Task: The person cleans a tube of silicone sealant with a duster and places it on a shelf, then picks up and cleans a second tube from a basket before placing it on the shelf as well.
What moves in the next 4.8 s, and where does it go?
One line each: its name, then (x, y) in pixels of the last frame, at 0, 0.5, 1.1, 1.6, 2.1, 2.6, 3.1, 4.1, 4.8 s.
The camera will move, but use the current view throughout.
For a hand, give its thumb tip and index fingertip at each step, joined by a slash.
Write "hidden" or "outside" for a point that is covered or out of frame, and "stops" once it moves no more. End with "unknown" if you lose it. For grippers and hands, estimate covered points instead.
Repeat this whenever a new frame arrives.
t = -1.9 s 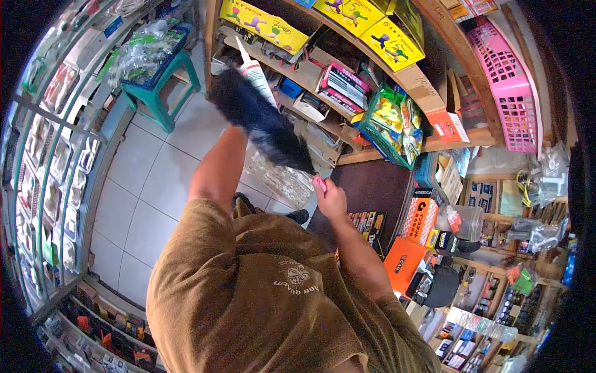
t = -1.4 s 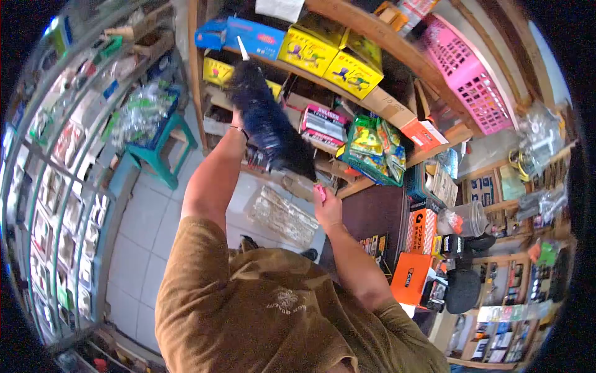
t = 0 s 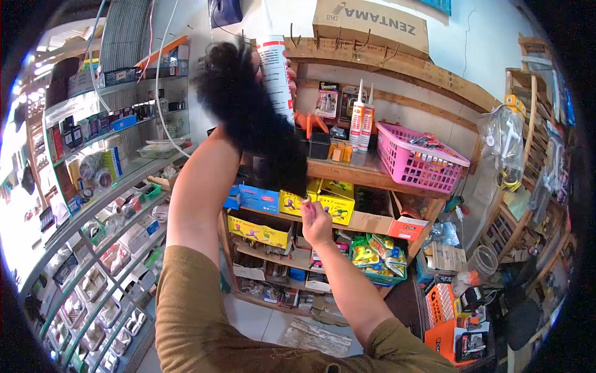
black and blue feather duster with pink handle: (253, 121) (263, 126) (357, 118) (379, 116) (368, 127) (360, 197) (305, 217) hidden (299, 195)
white silicone sealant tube: (277, 76) (286, 75) (312, 89) (355, 94) (373, 106) (322, 131) (269, 156) (311, 169) (369, 142)
left hand: (256, 55)/(287, 57) (268, 48)/(296, 47) (294, 47)/(328, 63) (342, 54)/(371, 70) (363, 69)/(381, 79) (306, 102)/(332, 112) (257, 134)/(280, 141) (301, 148)/(320, 160) (369, 124)/(366, 128)
right hand: (303, 206)/(306, 206) (306, 211)/(309, 211) (333, 202)/(333, 206) (372, 194)/(369, 197) (386, 198)/(381, 202) (364, 254)/(361, 261) (321, 261)/(320, 265) (324, 200)/(329, 189) (364, 140)/(372, 142)

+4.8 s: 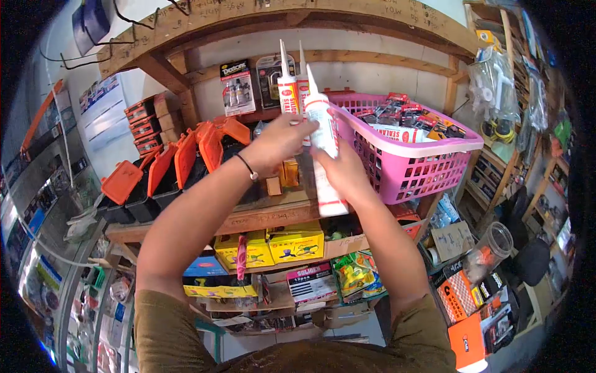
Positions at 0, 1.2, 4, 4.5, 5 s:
white silicone sealant tube: (325, 151) (309, 104) (305, 111) stops
left hand: (320, 123)/(314, 129) (323, 120)/(301, 117) outside outside (321, 325)/(321, 330)
right hand: (315, 150)/(328, 143) (306, 148)/(325, 132) outside outside (372, 318)/(373, 318)

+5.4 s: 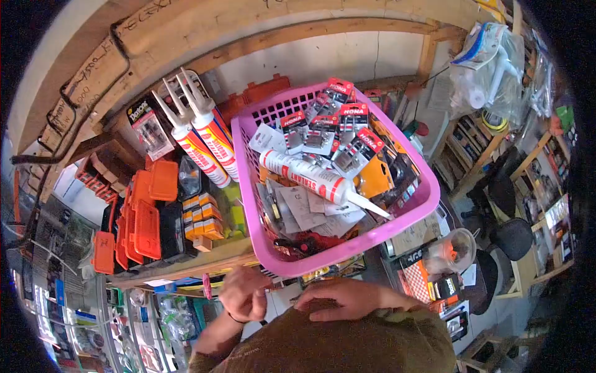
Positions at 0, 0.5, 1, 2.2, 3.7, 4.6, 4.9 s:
black and blue feather duster with pink handle: (207, 285) (207, 285) (207, 285) (207, 285) (207, 285) (196, 297) (237, 343)
white silicone sealant tube: (309, 177) (310, 177) (308, 177) (290, 162) (212, 343) outside outside
left hand: (261, 284)/(265, 281) (316, 250)/(317, 224) (312, 244)/(312, 213) (328, 198)/(344, 174) (152, 364)/(158, 329) outside outside
right hand: (313, 317)/(301, 304) (362, 220)/(373, 209) (369, 211)/(377, 197) (362, 198)/(375, 191) outside/(235, 354) (217, 314)/(216, 314) (254, 363)/(259, 365)

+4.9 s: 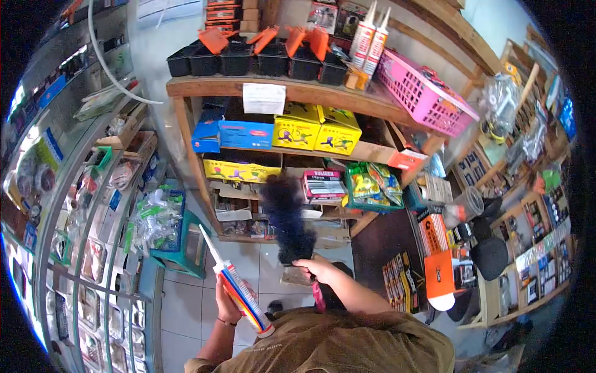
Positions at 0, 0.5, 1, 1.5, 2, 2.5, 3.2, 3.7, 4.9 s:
black and blue feather duster with pink handle: (291, 224) (348, 239) (414, 244) (418, 246) (407, 250) (419, 240) (382, 262) (393, 255) (393, 260)
white silicone sealant tube: (242, 297) (282, 283) (360, 281) (368, 270) (375, 250) (385, 245) (387, 240) (371, 199) (391, 238)
left hand: (216, 276)/(237, 274) (255, 259)/(278, 260) (341, 255)/(361, 251) (350, 243)/(370, 239) (360, 230)/(374, 223) (374, 229)/(383, 223) (374, 227)/(385, 222) (368, 228)/(380, 223) (383, 231)/(390, 228)
right hand: (296, 263)/(304, 266) (365, 278)/(365, 288) (426, 295)/(422, 286) (435, 292)/(428, 279) (424, 279)/(419, 272) (424, 276)/(422, 267) (411, 290)/(408, 283) stops

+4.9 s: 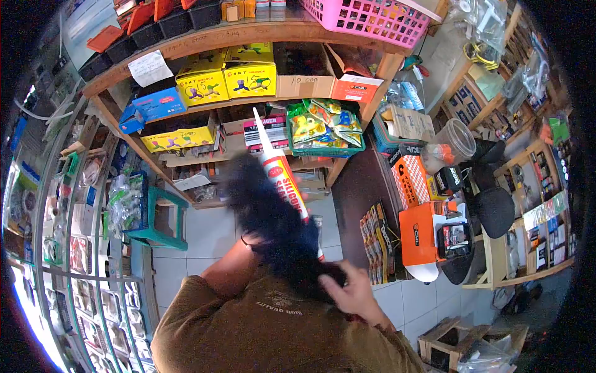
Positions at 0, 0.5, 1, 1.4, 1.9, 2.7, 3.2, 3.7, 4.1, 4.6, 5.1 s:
black and blue feather duster with pink handle: (277, 228) (277, 229) (298, 213) (273, 232) (261, 229) (282, 213) (313, 196) (307, 203) (277, 222) (309, 209) (320, 201)
white silicone sealant tube: (289, 194) (288, 183) (269, 197) (284, 200) (284, 194) (257, 138) (280, 194) (277, 205) (258, 141) (277, 201) (286, 205)
left hand: (267, 185)/(291, 179) (268, 186)/(292, 180) (258, 185)/(282, 177) (259, 185)/(283, 179) (256, 183)/(282, 174) (258, 180)/(286, 170) (262, 177)/(290, 166) (258, 179)/(284, 170) (259, 182)/(285, 175) (262, 182)/(287, 172) (264, 183)/(288, 170)
right hand: (325, 276)/(329, 260) (323, 278)/(326, 262) (325, 278)/(328, 261) (321, 280)/(325, 260) (318, 276)/(321, 256) (323, 274)/(326, 257) (332, 268)/(333, 250) (331, 269)/(335, 253) (323, 282)/(325, 264) (335, 274)/(336, 256) (341, 271)/(342, 251)

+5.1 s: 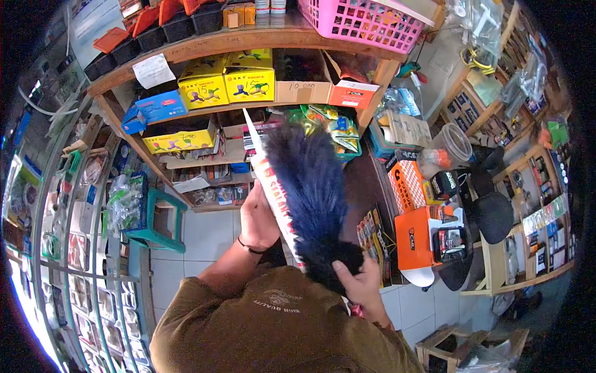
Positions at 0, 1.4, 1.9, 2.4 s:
black and blue feather duster with pink handle: (312, 200) (286, 213) (316, 204) (295, 211)
white silicone sealant tube: (278, 203) (253, 133) (282, 210) (271, 213)
right hand: (331, 269)/(333, 250) (317, 277)/(320, 262) (327, 274)/(329, 261) (322, 279)/(323, 262)

